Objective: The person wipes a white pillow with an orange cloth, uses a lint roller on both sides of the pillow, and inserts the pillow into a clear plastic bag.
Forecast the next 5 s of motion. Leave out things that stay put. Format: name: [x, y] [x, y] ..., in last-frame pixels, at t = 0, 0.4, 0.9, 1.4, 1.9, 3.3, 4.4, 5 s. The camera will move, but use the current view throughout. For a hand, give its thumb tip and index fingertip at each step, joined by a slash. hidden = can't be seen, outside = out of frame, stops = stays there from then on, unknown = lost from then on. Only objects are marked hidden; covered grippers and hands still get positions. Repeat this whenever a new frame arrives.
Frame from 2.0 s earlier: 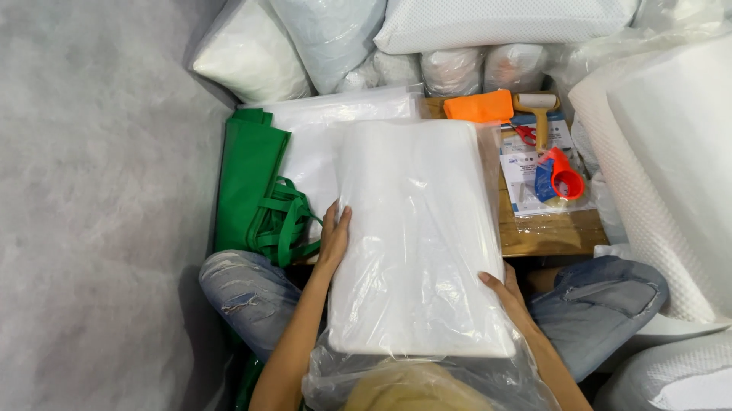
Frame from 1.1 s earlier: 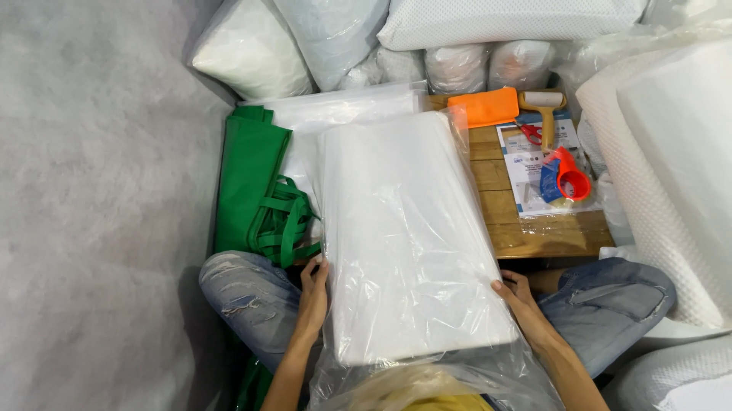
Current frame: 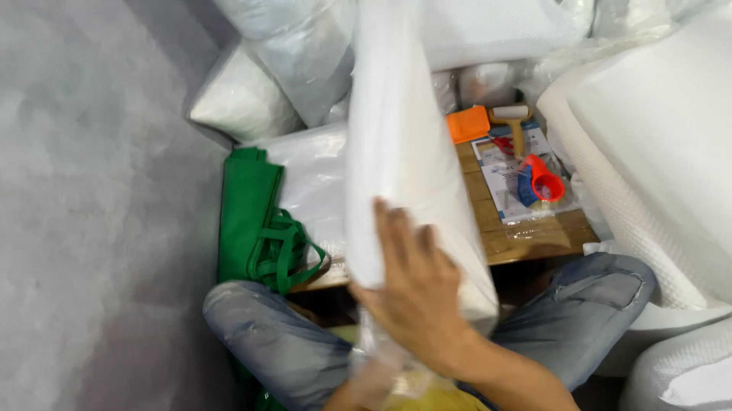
white foam pillow: [409, 171] [415, 193] [414, 199] [414, 199] [414, 199] [414, 199] [410, 205] [394, 179]
clear plastic bag: [409, 192] [419, 216] [417, 225] [417, 221] [417, 224] [415, 224] [413, 230] [398, 201]
left hand: [381, 352]/[379, 331] [409, 387]/[412, 366] [410, 380]/[418, 374] [357, 355]/[351, 350] [343, 374]/[325, 349] [310, 366]/[310, 363] [367, 250]/[343, 247] [349, 238]/[319, 234]
right hand: [356, 286]/[383, 209] [343, 262]/[328, 255] [367, 314]/[370, 285] [516, 353]/[515, 327] [533, 373]/[527, 350] [529, 367]/[534, 365] [454, 252]/[469, 252] [446, 225]/[480, 213]

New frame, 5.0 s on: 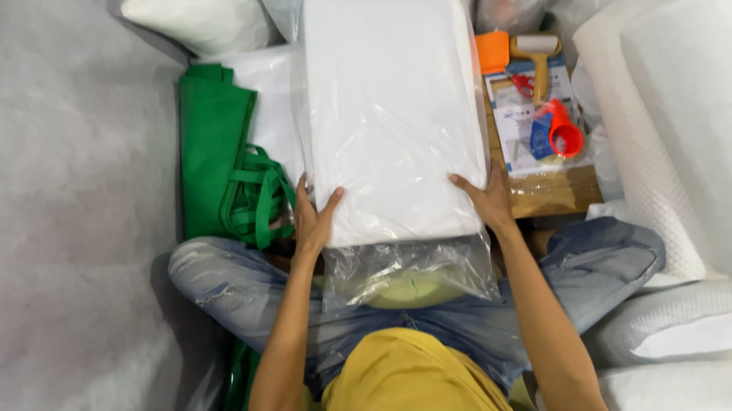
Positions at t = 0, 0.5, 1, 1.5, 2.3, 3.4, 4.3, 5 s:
white foam pillow: [393, 114] [397, 141] stops
clear plastic bag: [397, 143] [400, 168] [403, 172] [404, 173] [398, 172] [405, 170] [410, 175] [403, 175]
left hand: [338, 186]/[301, 177] [333, 306]/[324, 305] [324, 323]/[314, 308] [304, 317]/[298, 322] [294, 326]/[290, 333] [500, 206]/[502, 188] [337, 316]/[320, 303] [334, 328]/[317, 317]
right hand: [450, 174]/[487, 160] [515, 291]/[506, 272] [525, 303]/[534, 301] [536, 291]/[542, 311] [531, 302]/[524, 303] [528, 327]/[524, 320] [541, 313]/[543, 310] [550, 308]/[548, 303]

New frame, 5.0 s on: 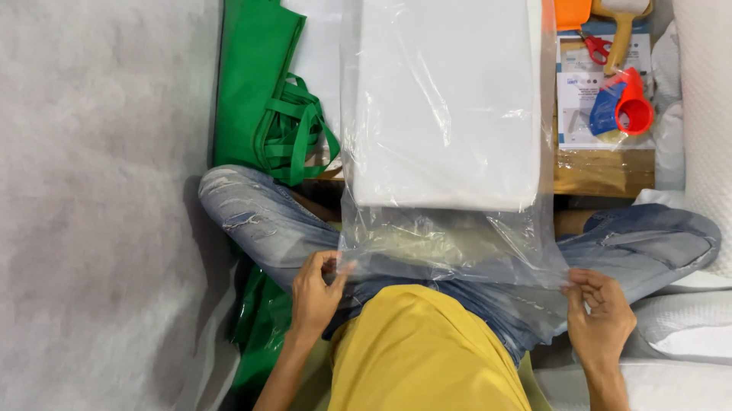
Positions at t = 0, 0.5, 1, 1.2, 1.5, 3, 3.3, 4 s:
left hand: [353, 271]/[337, 259] [338, 265]/[330, 258] [323, 253]/[330, 255] [323, 255]/[333, 254] [321, 280]/[322, 269] [347, 258]/[349, 231] [338, 253]/[337, 249] [327, 250]/[327, 247]
right hand: [577, 285]/[576, 279] [582, 273]/[582, 273] [580, 252]/[571, 251] [575, 259]/[555, 257] [559, 298]/[539, 283] [530, 263]/[524, 257] [542, 266]/[537, 258] [549, 261]/[550, 251]

